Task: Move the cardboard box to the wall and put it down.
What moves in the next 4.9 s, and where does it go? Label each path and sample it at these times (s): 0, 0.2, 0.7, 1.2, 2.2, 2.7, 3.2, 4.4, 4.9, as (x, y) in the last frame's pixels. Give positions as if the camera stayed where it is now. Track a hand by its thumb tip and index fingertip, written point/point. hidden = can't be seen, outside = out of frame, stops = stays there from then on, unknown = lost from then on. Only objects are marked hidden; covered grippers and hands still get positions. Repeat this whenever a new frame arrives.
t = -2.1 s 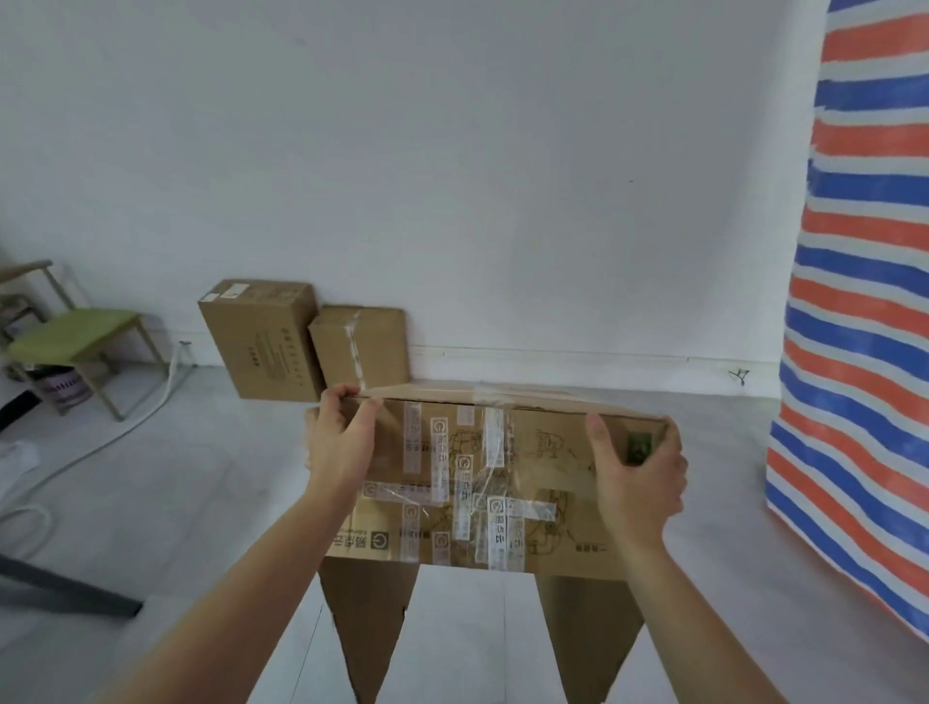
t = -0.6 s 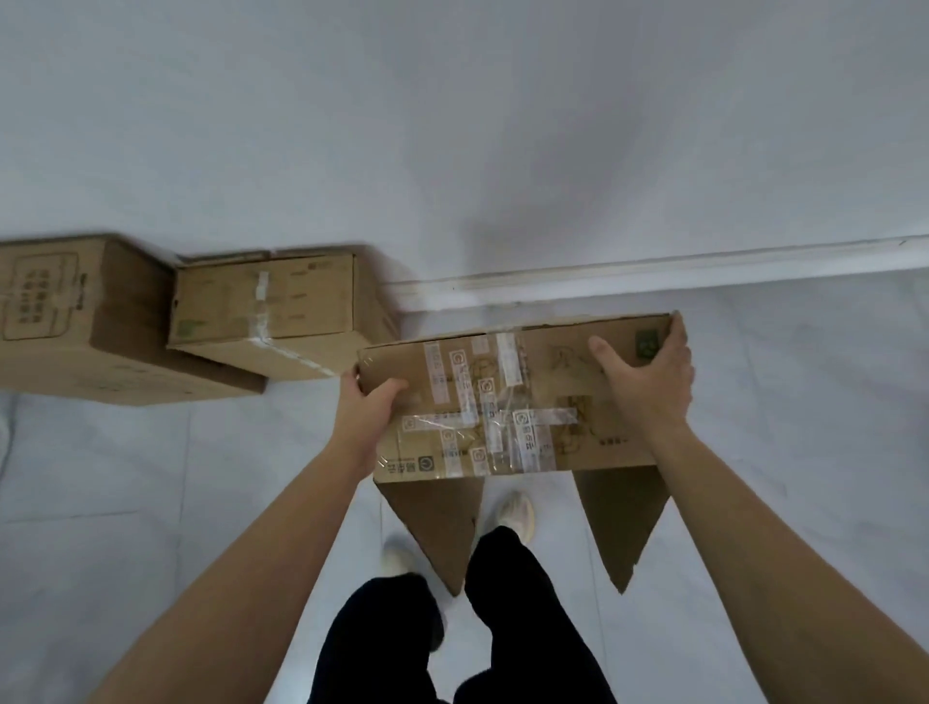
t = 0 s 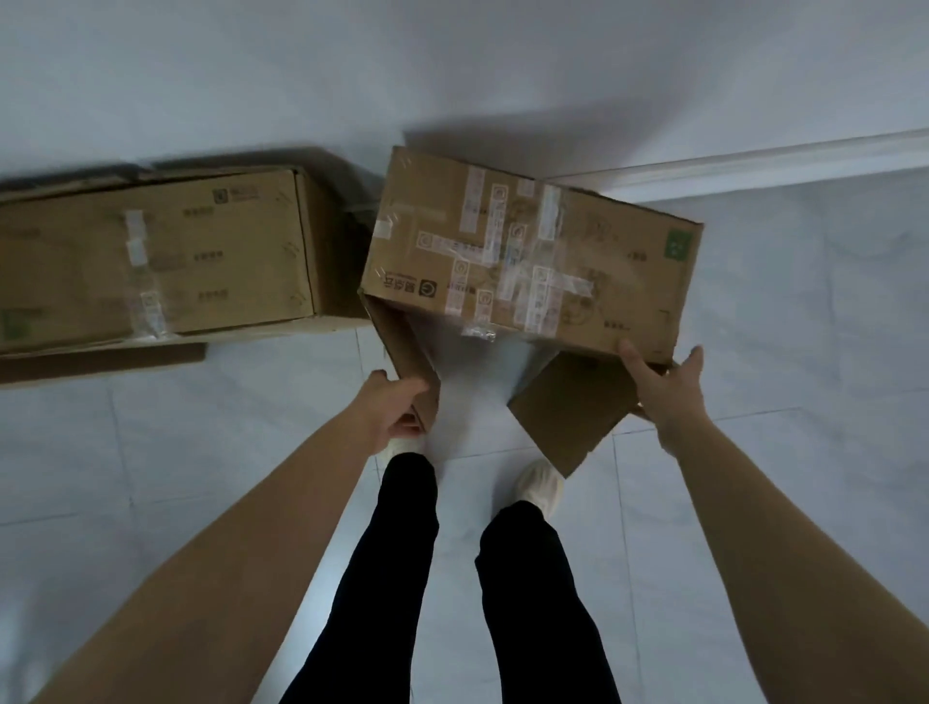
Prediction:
cardboard box with crisscrossed tape: (528, 261) (513, 263) (474, 210) (476, 216) hidden hidden hidden hidden hidden
left hand: (426, 386)/(392, 378) (435, 376)/(438, 357) (418, 283)/(420, 272) (403, 296)/(411, 309) unknown
right hand: (618, 340)/(685, 336) (599, 339)/(636, 332) (567, 292)/(642, 256) (562, 282)/(632, 259) unknown

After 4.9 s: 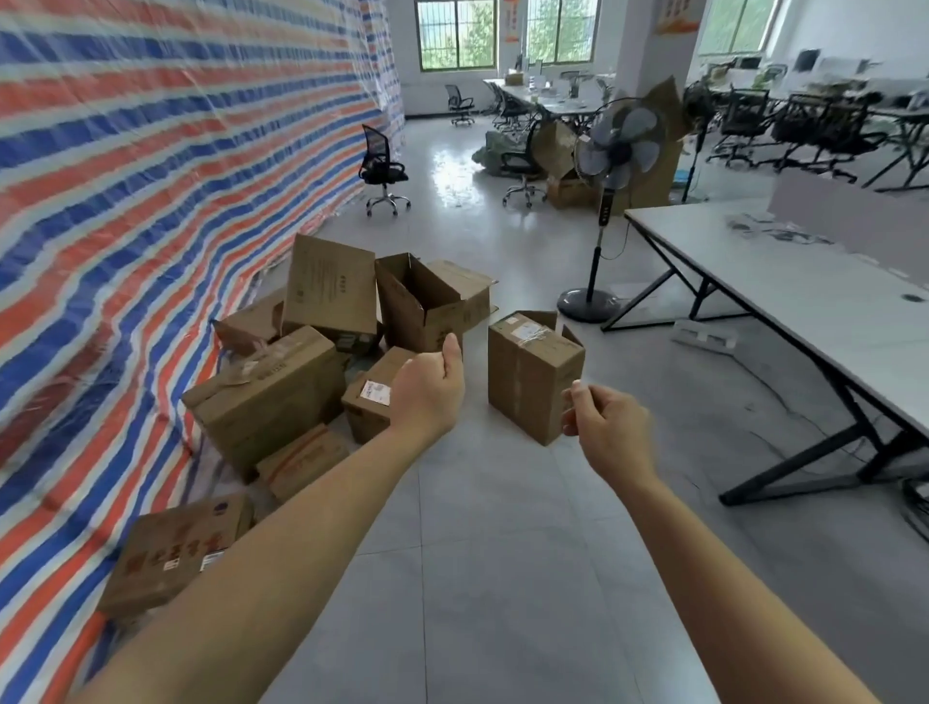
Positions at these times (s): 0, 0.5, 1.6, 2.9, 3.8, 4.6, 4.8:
cardboard box with cartoon print and shipping label: (531, 375) (531, 375) (533, 366) (536, 420) (462, 353) (250, 683) outside
left hand: (454, 338)/(453, 397) (479, 241)/(479, 274) (537, 308)/(526, 306) (507, 334)/(501, 344) (439, 279)/(440, 291) outside outside
right hand: (576, 383)/(559, 405) (538, 277)/(533, 292) (570, 330)/(575, 335) (562, 332)/(575, 341) (487, 238)/(491, 241) (246, 439)/(244, 411) outside

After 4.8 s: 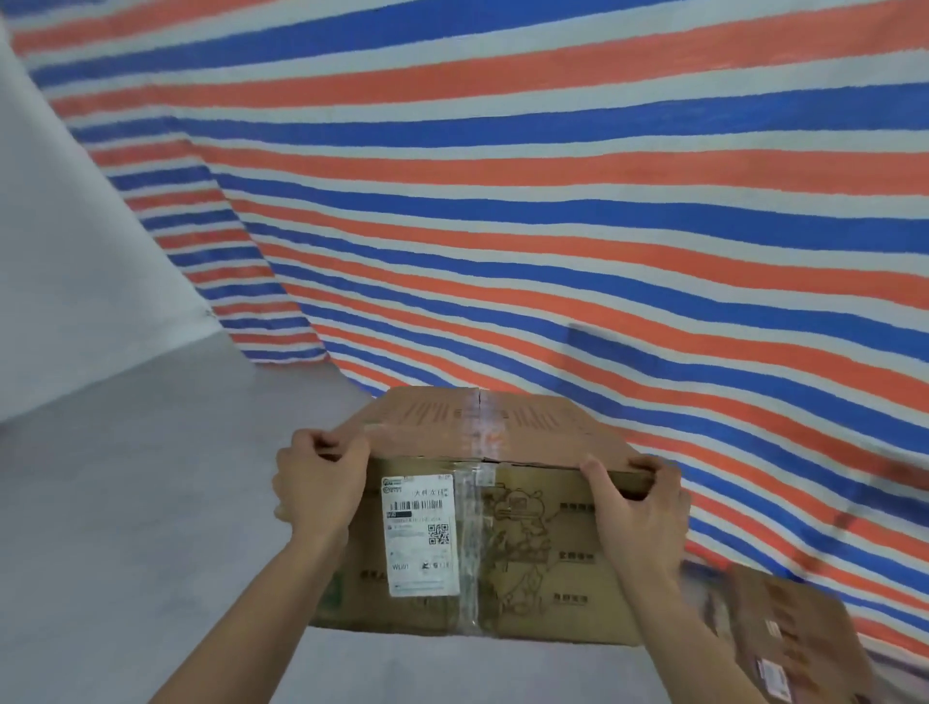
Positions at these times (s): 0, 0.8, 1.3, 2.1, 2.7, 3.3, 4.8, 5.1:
cardboard box with cartoon print and shipping label: (482, 530) (135, 300) (39, 265) outside outside outside outside outside
left hand: (357, 434)/(337, 438) outside outside outside outside outside outside outside
right hand: (589, 452)/(638, 453) (184, 244)/(215, 239) (95, 228)/(122, 224) outside outside outside outside outside

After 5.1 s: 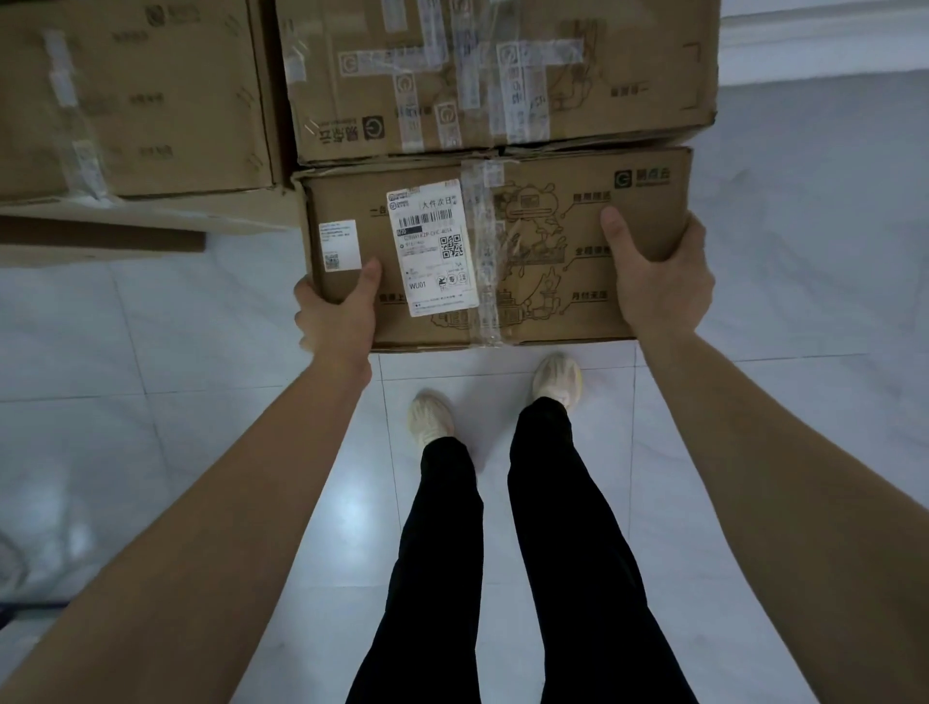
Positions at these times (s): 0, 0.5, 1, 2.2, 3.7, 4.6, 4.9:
cardboard box with cartoon print and shipping label: (493, 250) (480, 289) (480, 289) hidden hidden hidden hidden
left hand: (374, 252)/(323, 267) (323, 49)/(353, 130) unknown
right hand: (613, 208)/(672, 209) (690, 63)/(776, 16) unknown

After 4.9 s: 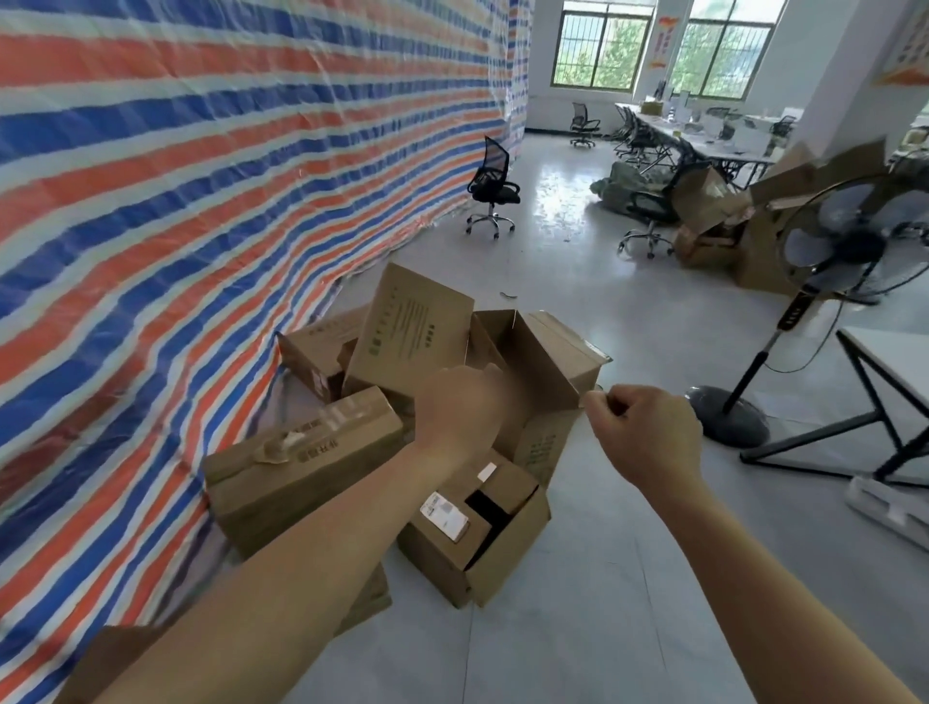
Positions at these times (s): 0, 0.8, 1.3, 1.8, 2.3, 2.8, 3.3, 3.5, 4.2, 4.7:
cardboard box with gap in top flaps: (476, 525) (476, 525) (475, 503) (484, 512) (480, 516) (451, 486) (289, 471) outside hidden hidden
left hand: (489, 354)/(481, 410) (458, 377)/(461, 396) (426, 490)/(403, 489) (426, 514)/(397, 501) (437, 527)/(424, 539) (424, 500)/(416, 523) (289, 576)/(251, 626) outside unknown
right hand: (599, 395)/(615, 437) (521, 389)/(532, 401) (470, 534)/(480, 536) (454, 573)/(466, 532) (491, 535)/(492, 537) (489, 507)/(490, 510) (404, 522)/(398, 517) outside unknown

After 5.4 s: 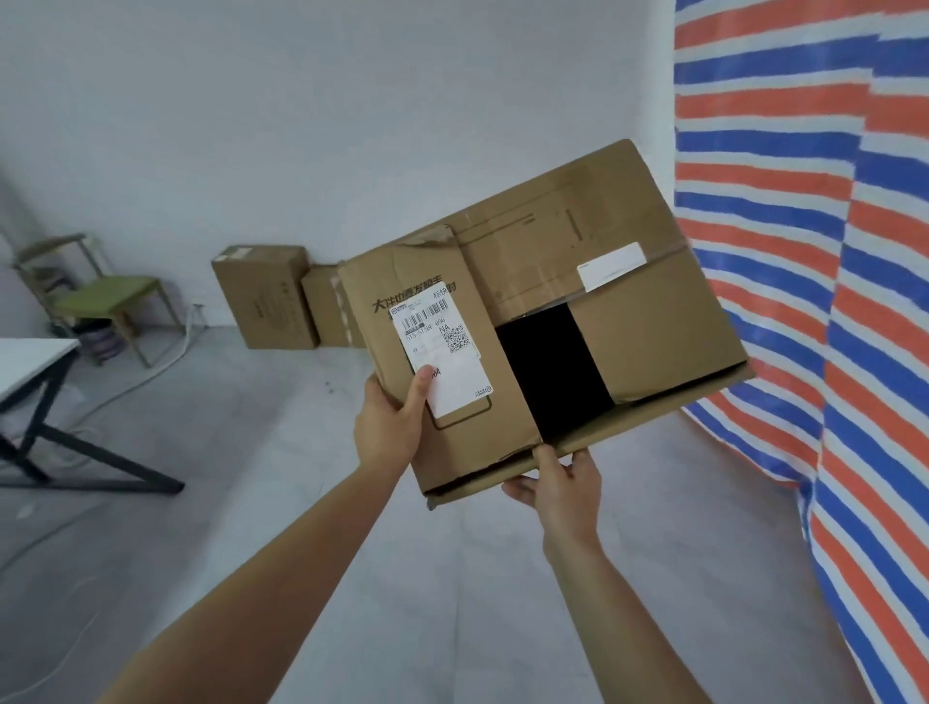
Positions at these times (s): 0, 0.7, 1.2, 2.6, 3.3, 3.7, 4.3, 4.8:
cardboard box with gap in top flaps: (540, 322) (357, 243) (379, 246) (391, 351) (390, 329) (390, 329) hidden hidden
left hand: (429, 365)/(404, 379) (314, 266)/(308, 284) (340, 251)/(334, 266) (357, 354)/(348, 355) (373, 315)/(374, 322) (391, 182)/(395, 188) (401, 54)/(411, 70) (362, 138)/(361, 170)
right hand: (540, 450)/(544, 430) (361, 294)/(365, 298) (369, 278)/(373, 282) (387, 365)/(393, 376) (398, 328)/(402, 336) (418, 193)/(419, 196) (398, 72)/(412, 82) (290, 164)/(322, 190)

